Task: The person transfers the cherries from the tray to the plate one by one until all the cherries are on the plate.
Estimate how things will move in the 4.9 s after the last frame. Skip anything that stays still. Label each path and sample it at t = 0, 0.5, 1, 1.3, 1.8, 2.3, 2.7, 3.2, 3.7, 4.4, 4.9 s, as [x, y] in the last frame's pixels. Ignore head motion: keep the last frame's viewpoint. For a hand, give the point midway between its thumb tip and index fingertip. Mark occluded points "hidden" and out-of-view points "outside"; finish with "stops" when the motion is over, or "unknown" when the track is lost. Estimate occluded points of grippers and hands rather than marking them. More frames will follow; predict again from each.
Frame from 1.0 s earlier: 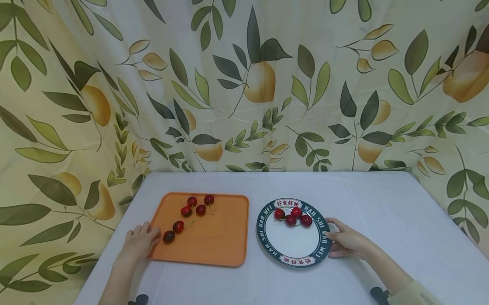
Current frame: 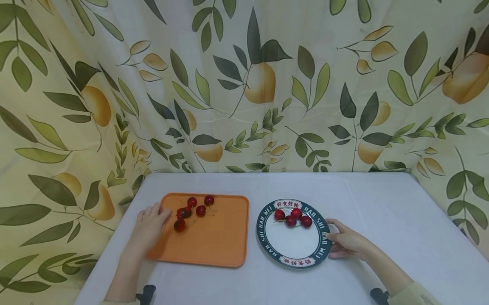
red cherry: [182, 213] [214, 199] [246, 202] [257, 206] [268, 216] [272, 222] stops
left hand: [180, 218] [210, 204] [243, 205] [254, 208] [268, 214] [271, 219] [272, 219] [264, 216] [233, 214] [203, 219] [202, 226]

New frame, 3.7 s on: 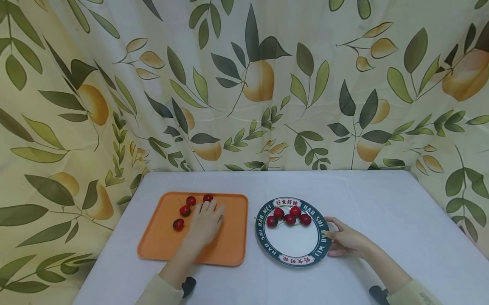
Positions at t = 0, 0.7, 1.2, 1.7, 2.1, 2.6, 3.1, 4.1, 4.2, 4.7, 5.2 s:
red cherry: [179, 225] [179, 225] [179, 225] [179, 225] [179, 225] [176, 222] [175, 222] [201, 206] [208, 205] [243, 200] [276, 204]
left hand: [232, 213] [202, 218] [201, 225] [197, 226] [193, 226] [186, 226] [179, 229] [204, 212] [210, 210] [244, 206] [276, 212]

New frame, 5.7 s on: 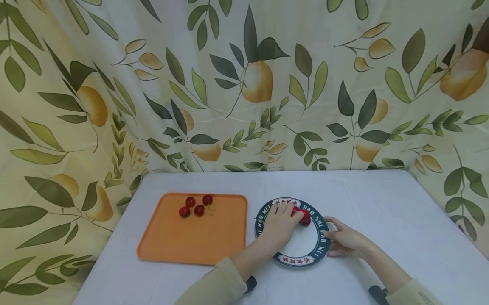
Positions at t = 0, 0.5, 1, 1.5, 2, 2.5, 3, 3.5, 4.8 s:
red cherry: [305, 215] [314, 225] [312, 232] stops
left hand: [305, 220] [316, 229] [314, 235] [309, 233] [288, 218] [255, 208] [219, 203] [195, 203] [184, 211]

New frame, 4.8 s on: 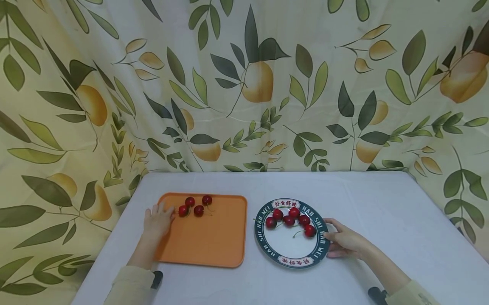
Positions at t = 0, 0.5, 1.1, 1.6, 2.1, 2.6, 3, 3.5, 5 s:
red cherry: [183, 211] [182, 210] [190, 199] [220, 197] [252, 202] [279, 209] [292, 217] [295, 225] [294, 232]
left hand: [183, 211] [182, 209] [189, 201] [217, 199] [249, 203] [275, 210] [291, 216] [293, 223] [277, 216]

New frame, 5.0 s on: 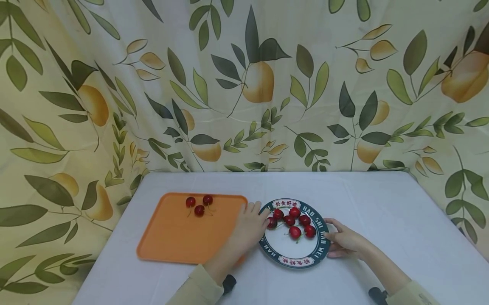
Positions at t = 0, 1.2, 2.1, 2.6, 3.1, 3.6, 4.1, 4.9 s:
red cherry: [190, 202] [190, 202] [190, 202] [189, 202] [191, 194] [223, 188] [254, 194] [300, 223]
left hand: [277, 216] [211, 200] [198, 208] [193, 211] [197, 204] [225, 197] [254, 206] [296, 235]

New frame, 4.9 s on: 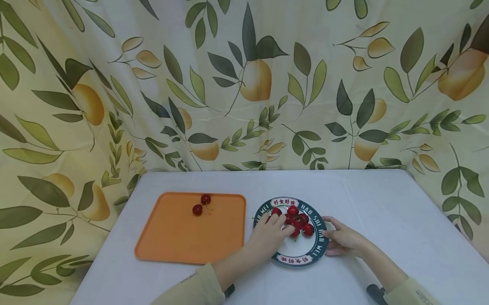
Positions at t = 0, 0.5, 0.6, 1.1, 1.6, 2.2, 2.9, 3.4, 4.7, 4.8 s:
red cherry: [298, 222] [307, 238] [307, 239] [305, 244] stops
left hand: [294, 234] [302, 246] [303, 248] [302, 250] [295, 244] [264, 215] [225, 209] [217, 213] [196, 215] [196, 216]

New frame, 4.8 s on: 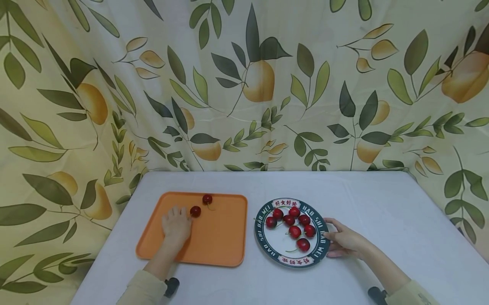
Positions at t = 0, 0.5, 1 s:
red cherry: [196, 211] [196, 210] [207, 201]
left hand: [197, 216] [198, 216] [209, 206]

